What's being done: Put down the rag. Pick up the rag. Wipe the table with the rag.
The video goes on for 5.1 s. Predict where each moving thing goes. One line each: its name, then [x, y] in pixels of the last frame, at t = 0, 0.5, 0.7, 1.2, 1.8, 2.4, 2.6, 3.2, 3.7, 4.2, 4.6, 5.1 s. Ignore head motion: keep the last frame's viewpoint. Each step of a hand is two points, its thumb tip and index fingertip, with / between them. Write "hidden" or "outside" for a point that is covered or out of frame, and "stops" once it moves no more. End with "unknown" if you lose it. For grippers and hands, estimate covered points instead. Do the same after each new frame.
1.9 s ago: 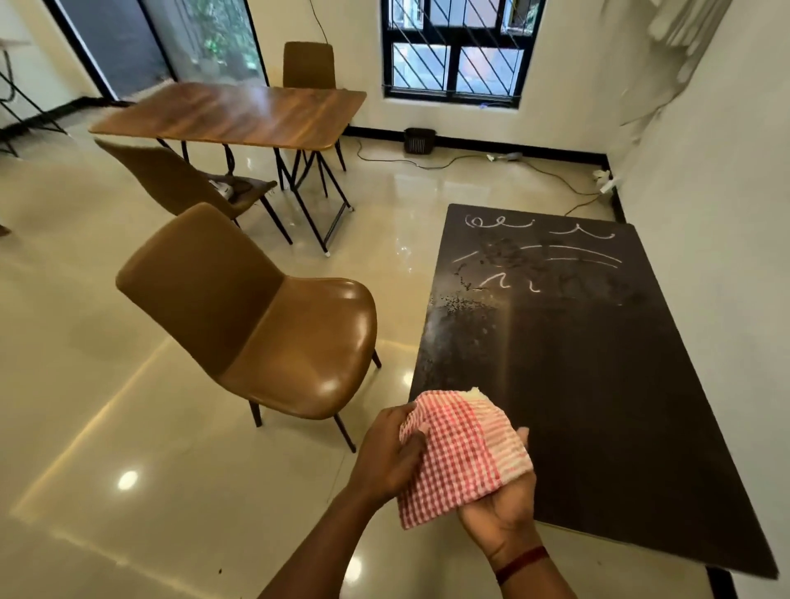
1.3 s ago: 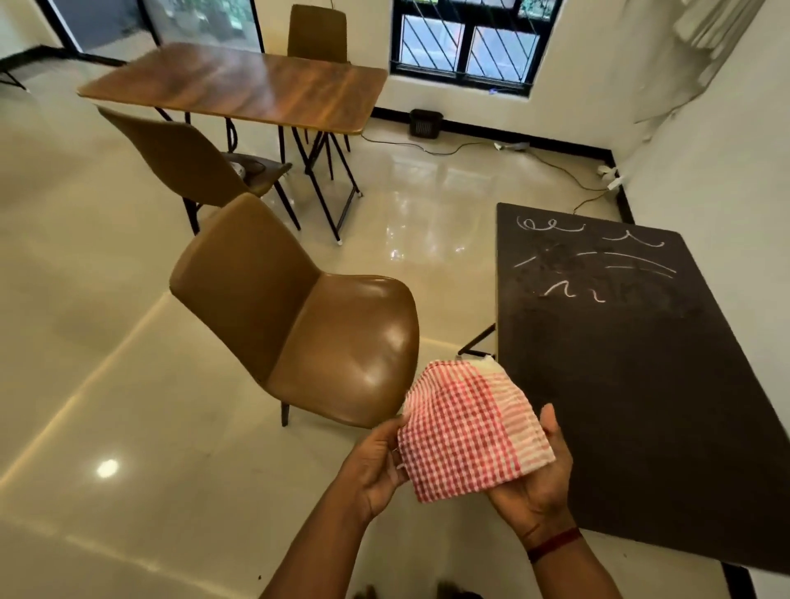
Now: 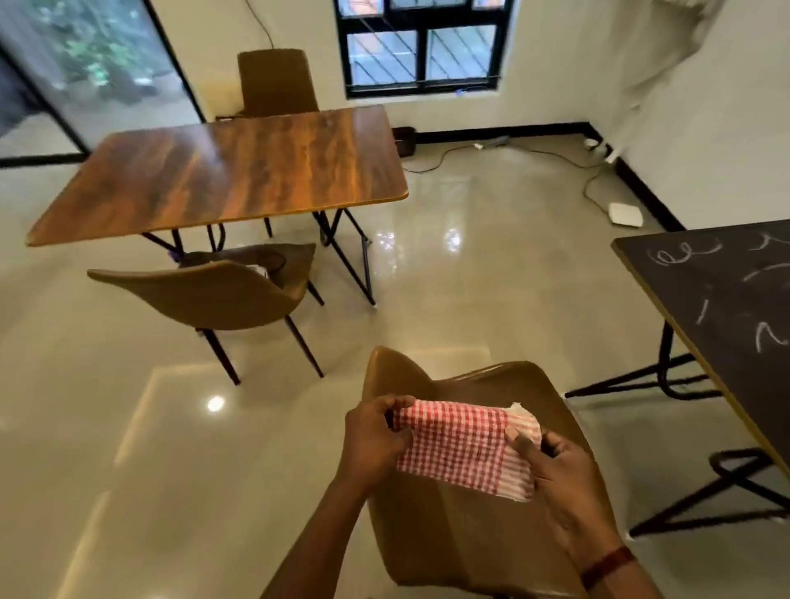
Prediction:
red and white checkered rag: [467, 447] [450, 389] [457, 374] [456, 322] [476, 230] [581, 195] [604, 189] [692, 178] [751, 187] outside outside outside
left hand: [406, 424]/[413, 394] [420, 358]/[419, 352] [430, 335]/[435, 332] [464, 280]/[468, 285] [488, 200]/[494, 205] [586, 166]/[590, 171] [611, 164]/[612, 168] [672, 159]/[672, 167] [729, 154]/[731, 161] outside outside outside
right hand: [512, 437]/[510, 430] [477, 393]/[507, 373] [491, 390]/[494, 387] [462, 343]/[488, 346] [470, 230]/[501, 263] [577, 203]/[586, 212] [606, 193]/[612, 199] [700, 176]/[708, 183] [768, 180]/[767, 197] outside outside outside

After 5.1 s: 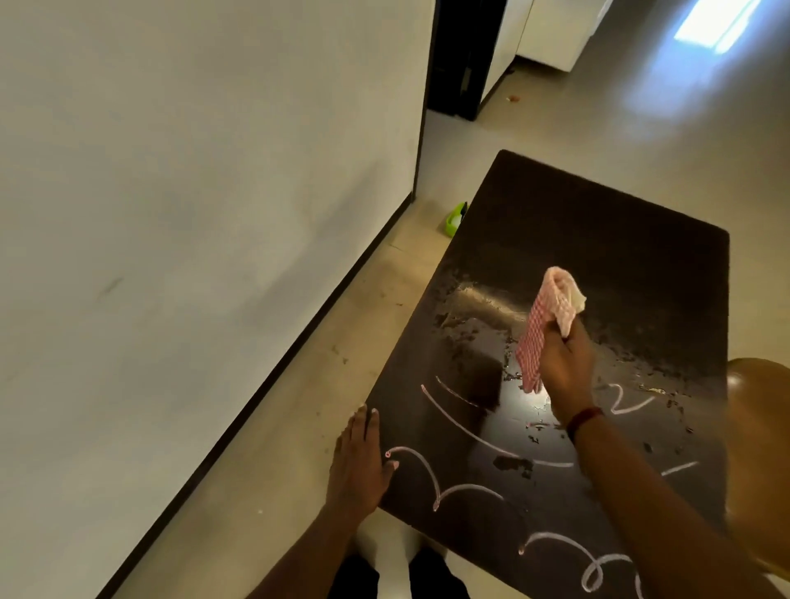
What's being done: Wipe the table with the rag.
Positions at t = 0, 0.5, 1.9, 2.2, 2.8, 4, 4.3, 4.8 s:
red and white checkered rag: [546, 321] [499, 257] [487, 294] [462, 325] [523, 335] [562, 373] [584, 398] [678, 425]
left hand: [399, 456]/[370, 403] [411, 419]/[390, 367] [395, 421]/[392, 365] [397, 423]/[393, 365] [401, 422]/[394, 366] [425, 422]/[411, 366] [529, 439]/[489, 386] [525, 455]/[487, 415]
right hand: [551, 320]/[549, 300] [504, 278]/[508, 255] [468, 304]/[471, 276] [458, 348]/[444, 315] [505, 350]/[505, 316] [541, 384]/[541, 353] [567, 414]/[566, 376] [653, 427]/[663, 396]

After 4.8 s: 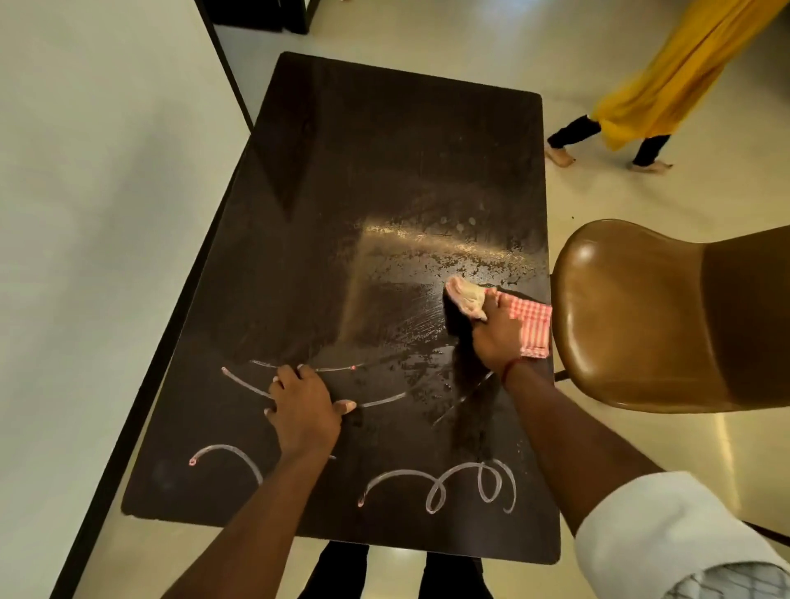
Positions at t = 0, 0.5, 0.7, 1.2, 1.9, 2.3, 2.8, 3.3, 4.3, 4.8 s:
red and white checkered rag: [502, 316] [536, 295] [496, 305] [493, 354] [499, 386] [449, 390] [413, 389] [369, 392] [285, 384] [243, 370]
left hand: [351, 404]/[303, 376] [352, 404]/[303, 370] [351, 404]/[304, 372] [352, 403]/[300, 361] [308, 414]/[260, 380] [270, 411]/[223, 381] [236, 419]/[199, 377] [232, 420]/[203, 386] [179, 429]/[170, 406] [186, 439]/[171, 404]
right hand: [480, 326]/[487, 291] [517, 304]/[519, 276] [481, 324]/[478, 285] [483, 381]/[475, 337] [491, 411]/[479, 373] [444, 418]/[425, 384] [403, 423]/[390, 388] [358, 424]/[341, 389] [279, 418]/[259, 392] [238, 401]/[216, 375]

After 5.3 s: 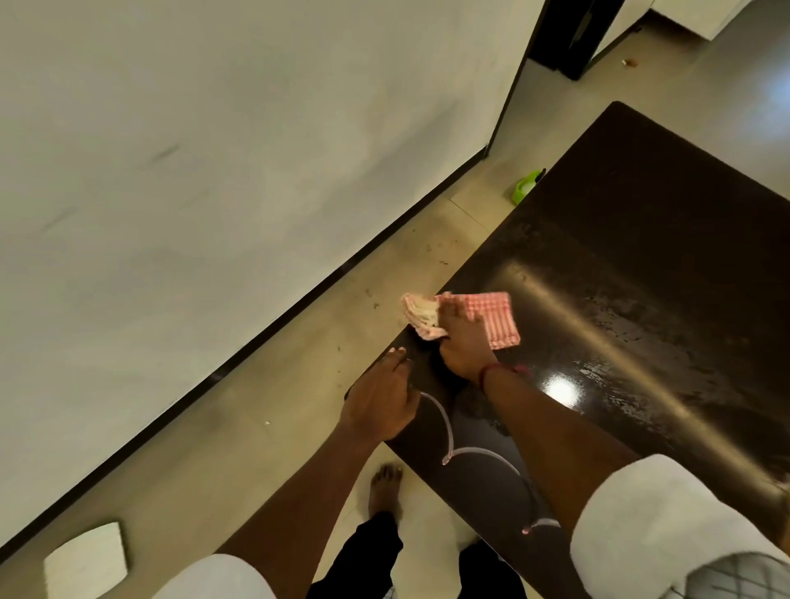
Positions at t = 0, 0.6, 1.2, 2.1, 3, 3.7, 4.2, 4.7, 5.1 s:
red and white checkered rag: [467, 317] [418, 363] [412, 383] [446, 434] [530, 466] [529, 534] [556, 555] [586, 595] outside
left hand: [419, 380]/[412, 347] [369, 428]/[368, 419] [333, 416]/[340, 390] [369, 444]/[374, 387] [374, 453]/[377, 393] [440, 476]/[437, 413] [468, 532]/[485, 474] [506, 547]/[511, 486] [514, 575]/[534, 517]
right hand: [445, 334]/[440, 298] [413, 390]/[393, 361] [403, 411]/[388, 381] [419, 463]/[406, 425] [501, 488]/[500, 444] [511, 574]/[492, 527] outside/[520, 548] outside/[540, 578] outside/[650, 570]

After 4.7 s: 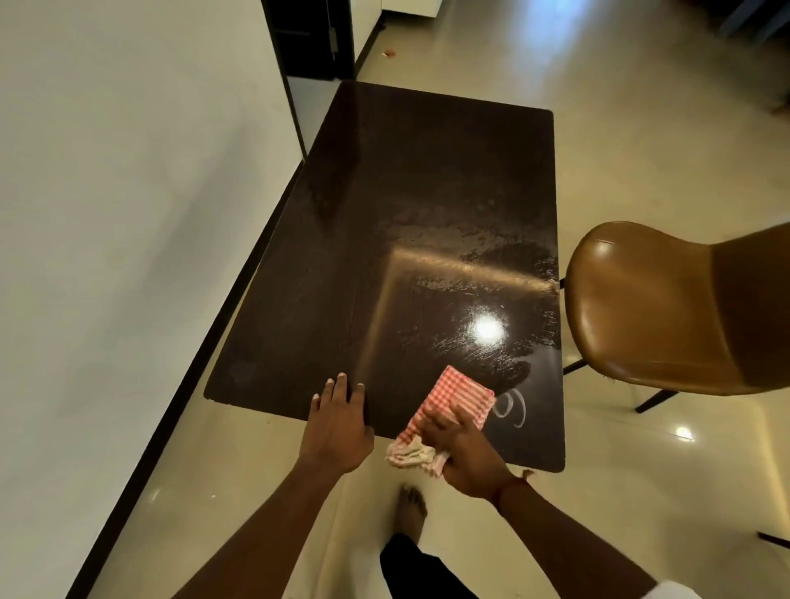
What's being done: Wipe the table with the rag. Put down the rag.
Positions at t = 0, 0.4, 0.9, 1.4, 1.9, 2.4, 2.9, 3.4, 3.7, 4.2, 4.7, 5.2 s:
red and white checkered rag: [443, 419] [511, 388] [541, 423] [541, 399] [508, 361] [511, 359] [519, 410] [474, 409] [364, 389] [271, 353] [371, 408] [578, 477]
left hand: [370, 421]/[359, 378] [388, 438]/[387, 389] [397, 438]/[397, 391] [400, 439]/[399, 391] [403, 438]/[401, 392] [394, 442]/[399, 392] [386, 433]/[393, 388] [299, 397]/[302, 359] [226, 388]/[229, 361] [205, 365]/[206, 337] [381, 449]/[367, 360] [579, 502]/[552, 413]
right hand: [428, 457]/[411, 430] [488, 412]/[484, 378] [521, 451]/[515, 413] [537, 420]/[537, 389] [483, 376]/[483, 349] [488, 372]/[489, 346] [495, 437]/[496, 399] [447, 429]/[456, 396] [340, 407]/[345, 370] [258, 364]/[257, 349] [386, 394]/[378, 380] [621, 470]/[608, 448]

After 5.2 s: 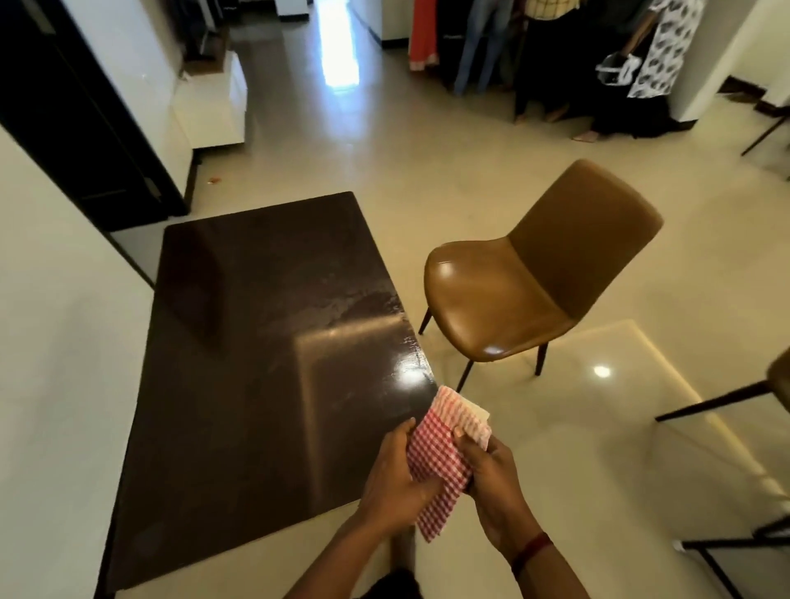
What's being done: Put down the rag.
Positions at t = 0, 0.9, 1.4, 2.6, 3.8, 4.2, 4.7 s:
red and white checkered rag: [444, 455] [590, 292] [700, 217] [623, 121] [470, 67] [399, 66] [325, 87]
left hand: [451, 473]/[416, 417] [579, 283]/[572, 279] [678, 220]/[671, 214] [628, 136]/[609, 127] [473, 69]/[463, 71] [403, 68]/[395, 71] [321, 91]/[316, 97]
right hand: [463, 432]/[451, 421] [612, 270]/[609, 257] [713, 199]/[714, 182] [626, 114]/[618, 102] [469, 59]/[461, 56] [399, 64]/[394, 58] [317, 77]/[315, 74]

